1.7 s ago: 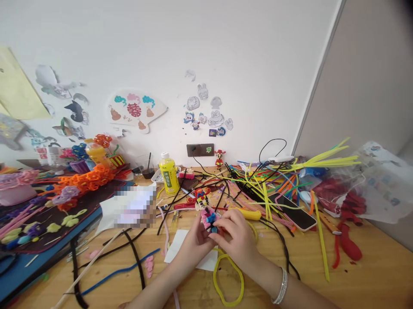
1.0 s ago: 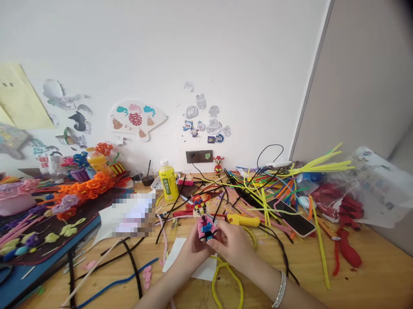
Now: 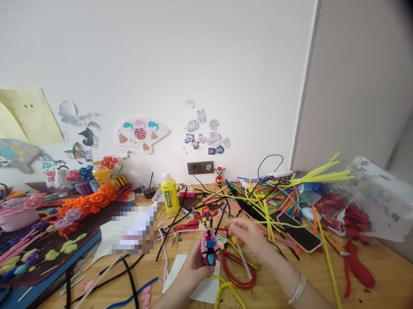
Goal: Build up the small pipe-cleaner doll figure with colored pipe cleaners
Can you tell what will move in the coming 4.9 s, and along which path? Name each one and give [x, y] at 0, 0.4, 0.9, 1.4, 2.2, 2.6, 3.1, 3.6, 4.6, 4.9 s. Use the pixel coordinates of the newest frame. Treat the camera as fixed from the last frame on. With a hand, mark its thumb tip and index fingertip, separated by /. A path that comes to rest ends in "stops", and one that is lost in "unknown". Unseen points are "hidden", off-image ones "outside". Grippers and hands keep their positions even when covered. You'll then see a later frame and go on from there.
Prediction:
pink pipe-cleaner doll with red headdress: [208, 239] [214, 242] [216, 243] [217, 242] [220, 238] [224, 233] [229, 228] [233, 227] [225, 225] [225, 226]
left hand: [216, 270]/[212, 233] [219, 267]/[219, 236] [221, 269]/[222, 243] [223, 272]/[225, 243] [218, 258]/[214, 272] [177, 229]/[180, 236] [223, 239]/[223, 243] [206, 224]/[205, 241] [227, 243]/[220, 249] [227, 242]/[221, 249]
right hand: [232, 223]/[229, 225] [218, 242]/[215, 241] [215, 243]/[214, 240] [217, 237]/[215, 239] [222, 231]/[220, 235] unknown

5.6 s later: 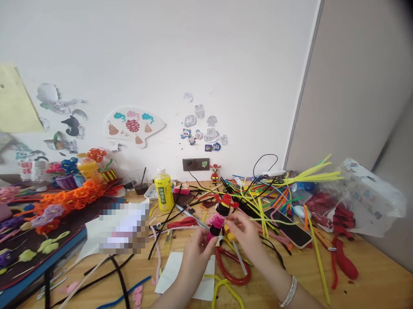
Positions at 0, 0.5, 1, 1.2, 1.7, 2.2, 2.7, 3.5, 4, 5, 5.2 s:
pink pipe-cleaner doll with red headdress: [218, 221] [224, 237] [221, 257] [218, 252] [214, 245] [215, 243] [214, 243] [214, 243] [213, 244] [214, 244] [216, 241]
left hand: [217, 236]/[212, 239] [215, 236]/[218, 231] [210, 243]/[217, 228] [211, 241]/[214, 225] [215, 243]/[212, 222] [214, 237]/[213, 221] [214, 237]/[213, 221] [215, 238]/[212, 220] [212, 235]/[210, 220] [212, 236]/[215, 225] [215, 243]/[218, 225]
right hand: [228, 220]/[228, 220] [223, 230]/[220, 228] [220, 247]/[213, 249] [219, 243]/[213, 241] [218, 241]/[216, 244] [222, 235]/[219, 239] [223, 231]/[223, 238] [219, 236]/[219, 242] [227, 226]/[226, 232] [233, 220]/[232, 220] [219, 235]/[222, 239]

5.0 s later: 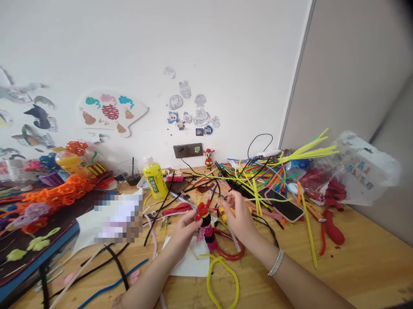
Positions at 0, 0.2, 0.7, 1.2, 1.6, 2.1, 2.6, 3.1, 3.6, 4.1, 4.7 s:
pink pipe-cleaner doll with red headdress: [206, 227] [208, 225] [210, 224] [208, 222] [205, 221] [206, 222] [207, 227] [212, 233] [212, 233] [213, 234] [208, 222]
left hand: [204, 220]/[208, 209] [207, 227]/[211, 209] [217, 233]/[210, 208] [212, 229]/[211, 208] [208, 226]/[208, 205] [210, 227]/[208, 206] [200, 216]/[201, 202] [209, 222]/[211, 208] [209, 221]/[211, 208] [212, 225]/[214, 210] [211, 228]/[210, 208]
right hand: [225, 203]/[225, 203] [211, 219]/[214, 222] [231, 208]/[225, 213] [213, 222]/[222, 231] [234, 195]/[237, 211] [211, 222]/[217, 230] [236, 193]/[237, 200] [215, 217]/[215, 222] [219, 215]/[219, 216] [221, 210]/[222, 216] [216, 219]/[218, 221]

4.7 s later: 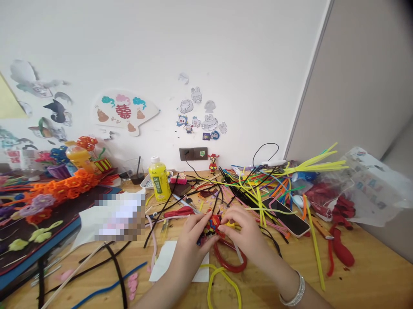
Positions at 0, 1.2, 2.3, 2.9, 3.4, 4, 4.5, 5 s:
pink pipe-cleaner doll with red headdress: [212, 228] [209, 235] [213, 240] [213, 240] [211, 238] [209, 237] [209, 237] [221, 217]
left hand: [215, 234]/[215, 213] [205, 219]/[208, 215] [213, 222]/[216, 216] [214, 223]/[217, 215] [210, 222]/[212, 222] [209, 221]/[209, 214] [209, 219]/[210, 219] [205, 216]/[217, 225]
right hand: [220, 225]/[222, 228] [253, 193]/[252, 201] [215, 228]/[222, 230] [217, 225]/[218, 230] [252, 196]/[250, 204] [224, 215]/[223, 215] [214, 225]/[215, 231] [231, 207]/[227, 209]

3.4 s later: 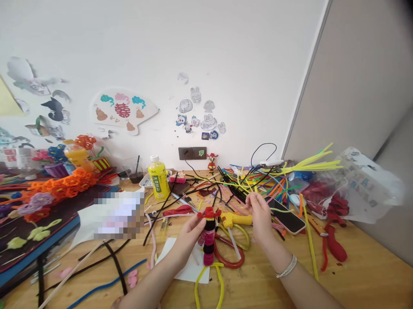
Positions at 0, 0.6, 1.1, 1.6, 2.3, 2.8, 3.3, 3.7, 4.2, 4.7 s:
pink pipe-cleaner doll with red headdress: [209, 235] [207, 235] [207, 235] [219, 215] [212, 213] [184, 201] [209, 218] stops
left hand: [209, 220]/[211, 220] [207, 219]/[208, 212] [207, 217]/[209, 217] [203, 214]/[215, 223] [217, 234]/[215, 237] [198, 213]/[193, 216] [212, 238]/[215, 224] [215, 239]/[217, 226] [213, 240]/[217, 229] [215, 237]/[217, 228]
right hand: [250, 195]/[247, 202] [223, 213]/[221, 214] [212, 223]/[213, 229] [229, 205]/[225, 208] [224, 211]/[218, 207] [220, 213]/[217, 210] [210, 222]/[207, 223] [208, 225]/[205, 228] stops

